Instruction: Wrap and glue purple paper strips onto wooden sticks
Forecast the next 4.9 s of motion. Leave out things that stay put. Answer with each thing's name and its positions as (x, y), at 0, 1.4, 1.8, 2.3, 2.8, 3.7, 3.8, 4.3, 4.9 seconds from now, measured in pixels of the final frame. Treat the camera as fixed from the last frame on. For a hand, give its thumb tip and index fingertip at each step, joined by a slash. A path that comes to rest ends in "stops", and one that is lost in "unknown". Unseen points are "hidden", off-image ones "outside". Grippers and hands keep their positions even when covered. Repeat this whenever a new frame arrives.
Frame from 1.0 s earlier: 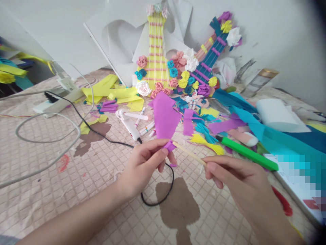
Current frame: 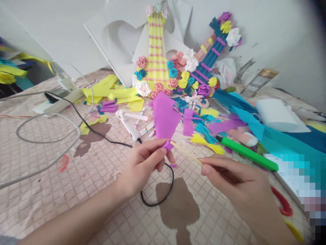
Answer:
folded purple paper strip: (168, 146) (177, 152) (182, 160) (175, 148) (169, 143) (176, 153) (176, 153) (175, 154) (174, 155)
flat wooden stick: (187, 153) (187, 166) (196, 171) (182, 163) (182, 160) (182, 153) stops
left hand: (168, 148)/(177, 146) (178, 158)/(184, 151) (184, 166)/(189, 153) (175, 152)/(176, 146) (169, 147)/(172, 141) (176, 156)/(180, 155) (176, 156)/(179, 154) (177, 156)/(180, 165) (177, 156)/(180, 170)
right hand: (204, 169)/(198, 168) (194, 164)/(190, 154) (198, 176)/(188, 159) (190, 165)/(191, 170) (195, 157)/(194, 165) (193, 162)/(187, 167) (192, 163)/(187, 167) (193, 167)/(190, 172) (193, 170)/(191, 176)

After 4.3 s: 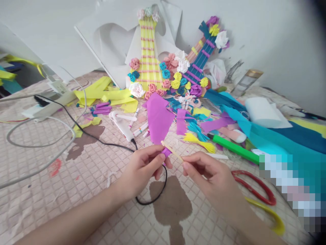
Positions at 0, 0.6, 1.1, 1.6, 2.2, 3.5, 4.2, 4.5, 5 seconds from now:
folded purple paper strip: (166, 152) (165, 154) (163, 153) (166, 155) (164, 155) (175, 169) (176, 169) (175, 168) (171, 165)
flat wooden stick: (173, 152) (172, 153) (171, 152) (185, 145) (183, 139) (173, 159) (174, 159) (171, 158) hidden
left hand: (168, 155)/(171, 163) (168, 155)/(171, 168) (168, 158)/(172, 163) (168, 155)/(171, 163) (167, 157)/(170, 167) (180, 172)/(171, 188) (182, 173)/(173, 188) (180, 171)/(174, 186) (172, 168)/(176, 186)
right hand: (184, 165)/(181, 169) (184, 167)/(182, 173) (183, 167)/(180, 167) (193, 152)/(188, 152) (190, 151)/(185, 149) (179, 166)/(178, 174) (180, 167)/(178, 174) (179, 164)/(178, 173) (155, 140)/(154, 140)

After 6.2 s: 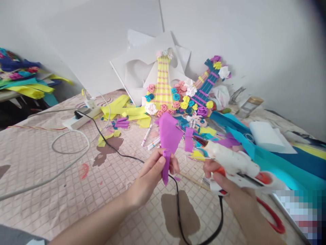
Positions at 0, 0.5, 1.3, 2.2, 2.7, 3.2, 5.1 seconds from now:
folded purple paper strip: (166, 162) (170, 156) (172, 155) (171, 155) (171, 155) (171, 154) (170, 180)
white hot glue gun: (232, 163) (227, 184) (226, 185) (224, 182) (223, 180) (223, 181) (137, 142)
left hand: (164, 156)/(175, 162) (167, 157)/(174, 152) (168, 160)/(177, 154) (166, 158)/(176, 152) (166, 159)/(176, 153) (166, 157)/(174, 152) (162, 188)/(178, 177)
right hand: (214, 175)/(209, 173) (202, 189)/(202, 168) (205, 191)/(203, 172) (201, 187)/(202, 158) (201, 189)/(196, 175) (201, 188)/(196, 170) (151, 152)/(154, 147)

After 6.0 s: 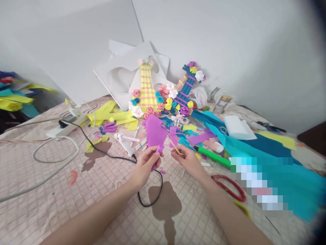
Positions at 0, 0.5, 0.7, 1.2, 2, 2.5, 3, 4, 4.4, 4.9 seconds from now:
folded purple paper strip: (159, 150) (160, 158) (161, 158) (162, 159) stops
flat wooden stick: (175, 147) (178, 159) (173, 158) (170, 160) (171, 165) (170, 163) stops
left hand: (161, 152)/(162, 153) (159, 159)/(162, 157) (160, 160)/(164, 156) (161, 161)/(166, 163) (161, 162)/(165, 170) (162, 162)/(166, 169) stops
right hand: (171, 151)/(172, 154) (172, 160)/(172, 155) (175, 161)/(169, 158) (176, 164)/(170, 164) (174, 167)/(168, 166) stops

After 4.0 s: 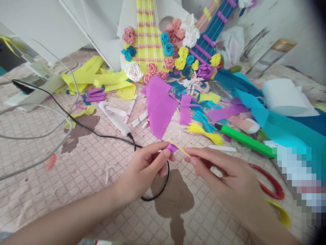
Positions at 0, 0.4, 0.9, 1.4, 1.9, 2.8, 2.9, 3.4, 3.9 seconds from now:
folded purple paper strip: (172, 148) (171, 148) (170, 148) (168, 145) (169, 148) (168, 151) (168, 151) (168, 156) (167, 155)
flat wooden stick: (181, 150) (181, 149) (181, 149) (188, 145) (185, 147) (186, 144) (185, 145) (181, 149) (182, 150)
left hand: (170, 150)/(175, 161) (171, 150)/(175, 160) (171, 150)/(176, 158) (168, 148)/(173, 157) (167, 148)/(175, 141) (165, 148)/(169, 145) stops
right hand: (193, 161)/(182, 154) (194, 160)/(183, 153) (193, 158)/(183, 154) (195, 155)/(190, 147) (192, 160)/(183, 154) (202, 148)/(194, 146) (202, 148)/(194, 147) (200, 150)/(190, 149) (200, 150)/(189, 150)

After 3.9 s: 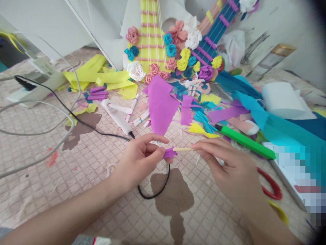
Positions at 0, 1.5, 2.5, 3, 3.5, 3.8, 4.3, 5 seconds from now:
folded purple paper strip: (169, 153) (167, 143) (172, 148) (169, 149) (168, 149) (166, 152) (171, 156) (173, 155)
flat wooden stick: (183, 149) (191, 146) (185, 150) (182, 148) (179, 147) (173, 154) (205, 147) (207, 150)
left hand: (169, 150)/(169, 144) (164, 144)/(168, 140) (171, 152)/(178, 150) (170, 151)/(175, 158) (170, 152)/(175, 157) (173, 157)/(177, 153) (174, 162)/(183, 153) (173, 160)/(185, 153)
right hand: (202, 149)/(191, 149) (197, 152)/(190, 152) (191, 159)/(187, 156) (190, 161)/(186, 161) (190, 160)/(187, 166) (186, 167)/(182, 166) (190, 156)/(191, 153) (195, 159)/(197, 166)

